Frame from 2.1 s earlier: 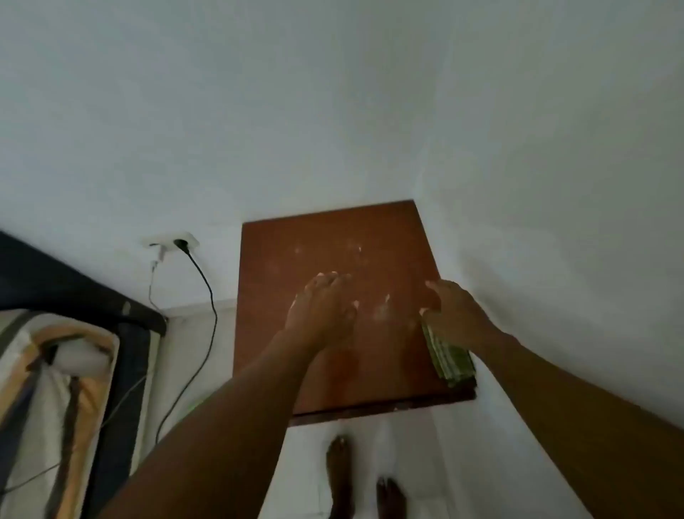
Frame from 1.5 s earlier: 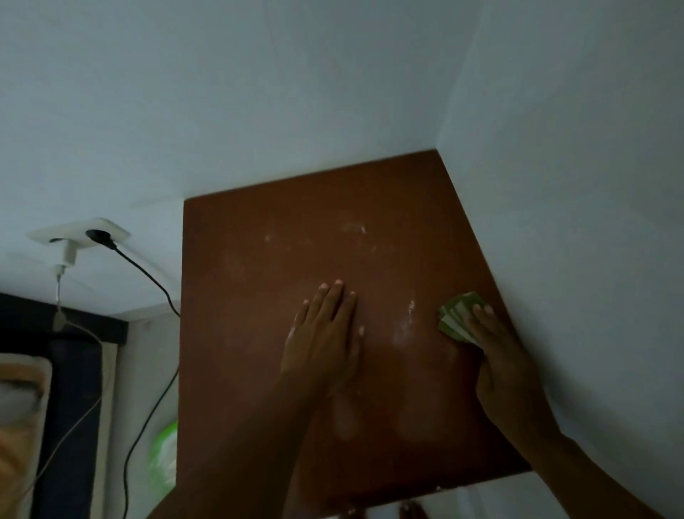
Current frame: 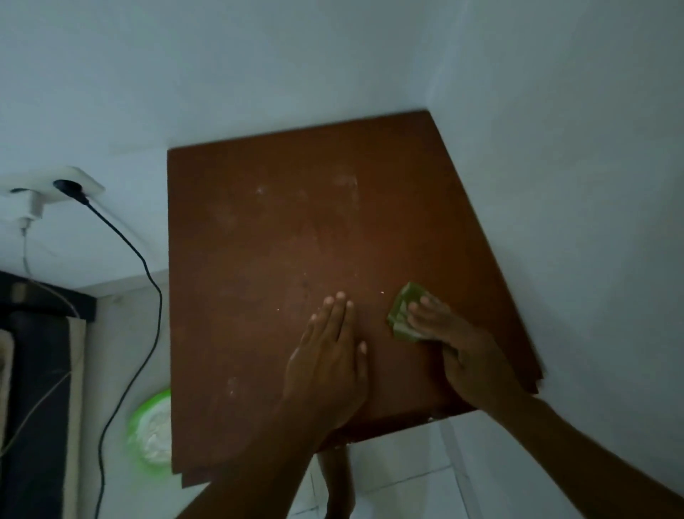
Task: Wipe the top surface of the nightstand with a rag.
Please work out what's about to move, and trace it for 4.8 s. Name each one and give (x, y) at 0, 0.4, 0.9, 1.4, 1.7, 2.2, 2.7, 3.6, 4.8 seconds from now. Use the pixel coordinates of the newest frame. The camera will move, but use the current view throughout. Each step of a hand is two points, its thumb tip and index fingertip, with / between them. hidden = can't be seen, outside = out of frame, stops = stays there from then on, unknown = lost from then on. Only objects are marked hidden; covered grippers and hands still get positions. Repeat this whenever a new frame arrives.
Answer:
green striped rag: (411, 314) (410, 278) (377, 148) (330, 252) (357, 162) (449, 225) (387, 300) (342, 463) (356, 292)
left hand: (366, 339)/(350, 297) (365, 343)/(351, 297) (308, 275)/(295, 239) (296, 266)/(297, 235) (297, 271)/(296, 235) (304, 282)/(294, 247) (292, 388)/(279, 341) (288, 378)/(280, 338) (318, 281)/(310, 242)
right hand: (442, 336)/(411, 315) (437, 306)/(410, 276) (405, 165)/(382, 140) (367, 269)/(334, 258) (388, 185)/(362, 160) (475, 257)/(458, 216) (421, 321)/(398, 283) (383, 459)/(342, 447) (391, 300)/(366, 281)

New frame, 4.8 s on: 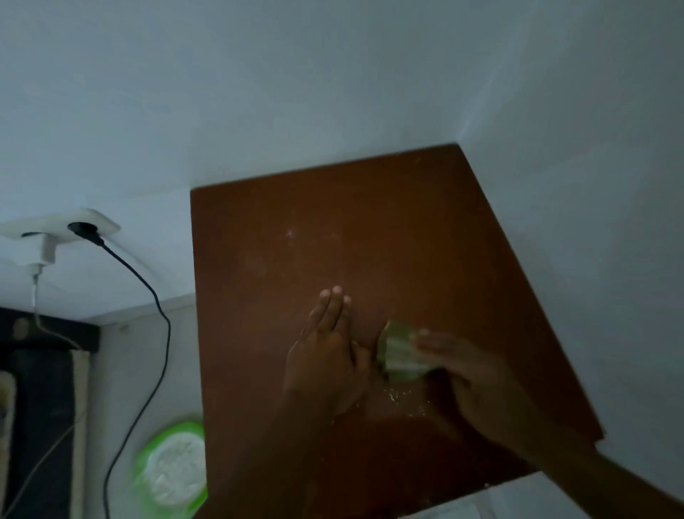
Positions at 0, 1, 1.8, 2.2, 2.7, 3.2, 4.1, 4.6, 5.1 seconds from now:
green striped rag: (404, 353) (365, 486) (337, 258) (309, 232) (330, 207) (305, 395) (254, 295) (230, 329) (206, 219)
left hand: (360, 337)/(346, 291) (296, 474)/(275, 413) (264, 381)/(251, 333) (267, 381)/(253, 336) (262, 381)/(252, 333) (261, 370)/(252, 330) (217, 391)/(227, 339) (192, 393)/(204, 337) (201, 428)/(204, 368)
right hand: (443, 362)/(414, 340) (417, 506)/(378, 490) (382, 276)/(353, 253) (347, 255)/(320, 240) (365, 236)/(341, 212) (351, 407)/(315, 387) (291, 296)/(262, 285) (255, 339)/(241, 334) (233, 240)/(218, 224)

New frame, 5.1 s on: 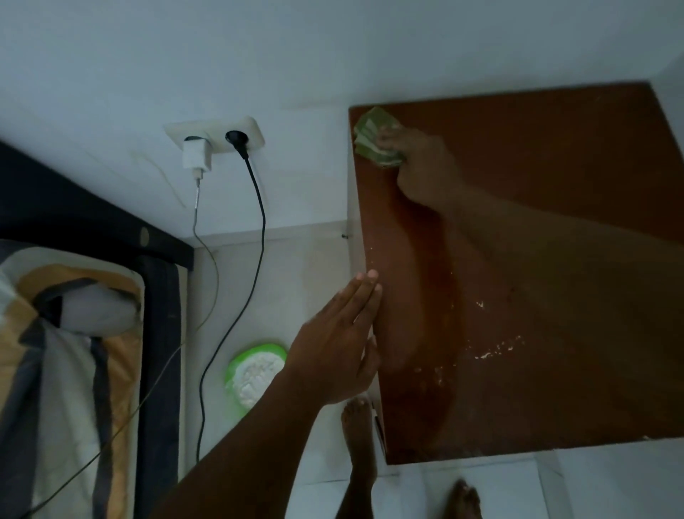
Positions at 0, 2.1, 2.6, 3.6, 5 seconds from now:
green striped rag: (378, 138) (549, 126) (473, 333) (594, 162) (592, 216)
left hand: (376, 337)/(375, 284) (421, 300)/(408, 273) (425, 304)/(408, 267) (442, 353)/(413, 296) (476, 293)/(461, 256)
right hand: (407, 162)/(383, 146) (557, 162)/(541, 136) (519, 360)/(480, 342) (620, 206)/(606, 167) (614, 252)/(609, 203)

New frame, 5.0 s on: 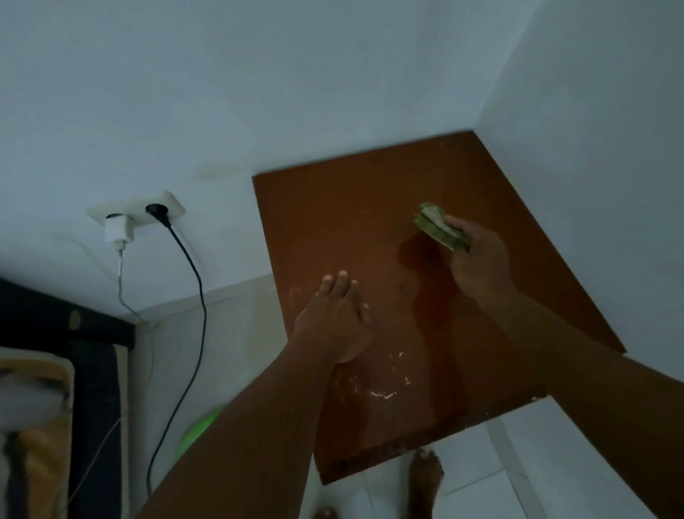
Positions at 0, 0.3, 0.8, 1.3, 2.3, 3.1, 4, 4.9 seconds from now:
green striped rag: (439, 227) (460, 157) (422, 148) (441, 135) (421, 196) (455, 284) (333, 460) (329, 358)
left hand: (365, 301)/(354, 275) (376, 238)/(359, 224) (383, 206)/(370, 182) (378, 210)/(370, 181) (378, 214)/(368, 196) (381, 314)/(373, 276) (300, 422)/(310, 370) (288, 447)/(295, 381)
right hand: (461, 251)/(447, 216) (478, 179)/(469, 150) (442, 172)/(422, 153) (463, 155)/(443, 133) (447, 211)/(423, 201) (470, 314)/(457, 288) (367, 485)/(339, 460) (366, 380)/(338, 351)

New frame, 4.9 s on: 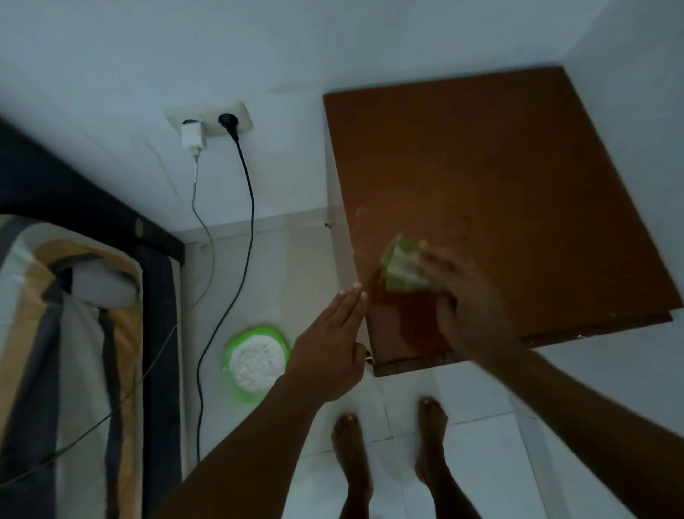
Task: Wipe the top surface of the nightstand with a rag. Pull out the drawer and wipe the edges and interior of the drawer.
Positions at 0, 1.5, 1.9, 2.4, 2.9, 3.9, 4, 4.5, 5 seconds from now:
green striped rag: (405, 265) (384, 283) (441, 294) (499, 347) (543, 361) (473, 333) (470, 337) (467, 342) (456, 337)
left hand: (359, 338)/(364, 287) (364, 350)/(368, 295) (374, 354)/(363, 300) (419, 391)/(404, 326) (425, 397)/(407, 324) (409, 410)/(409, 346) (401, 418)/(407, 356) (388, 398)/(405, 356) (400, 405)/(405, 372)
right hand: (439, 288)/(415, 259) (418, 317)/(386, 294) (482, 314)/(456, 292) (541, 368)/(509, 337) (591, 374)/(557, 348) (497, 377)/(475, 346) (491, 376)/(471, 346) (466, 365)/(464, 337) (459, 357)/(459, 327)

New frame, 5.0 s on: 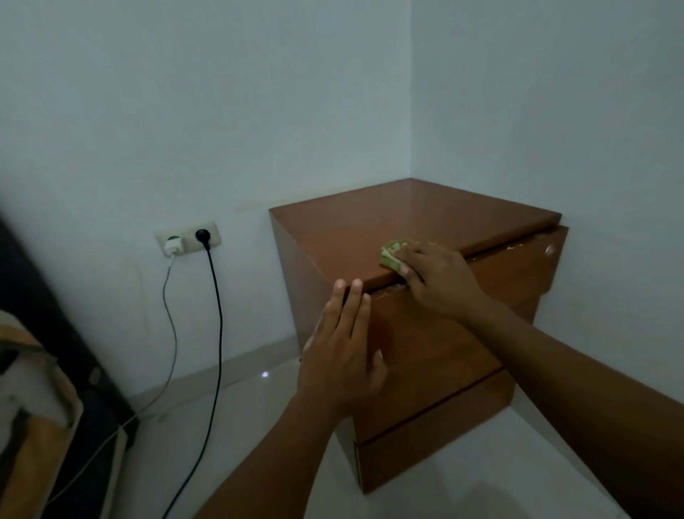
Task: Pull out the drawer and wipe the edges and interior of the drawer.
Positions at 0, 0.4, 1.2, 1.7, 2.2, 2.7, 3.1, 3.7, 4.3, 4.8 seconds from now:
green striped rag: (395, 257) (397, 260) (402, 260) (400, 261) (400, 261) (402, 290) (399, 294) (391, 314) (426, 299) (536, 250)
brown wooden drawer with lock: (470, 291) (470, 291) (471, 294) (473, 293) (487, 297) (484, 300) (484, 300) (494, 307) (489, 305) (480, 311)
left hand: (379, 350)/(363, 295) (382, 355)/(360, 301) (396, 336)/(374, 290) (401, 345)/(367, 287) (406, 333)/(374, 279) (426, 351)/(379, 280) (398, 349)/(359, 274) (399, 345)/(357, 282) (413, 343)/(410, 279) (469, 325)/(461, 254)
right hand: (404, 266)/(397, 256) (405, 270)/(394, 252) (414, 265)/(400, 254) (414, 265)/(402, 253) (411, 264)/(399, 250) (412, 306)/(399, 291) (416, 299)/(401, 288) (412, 322)/(396, 301) (447, 313)/(431, 291) (547, 272)/(543, 259)

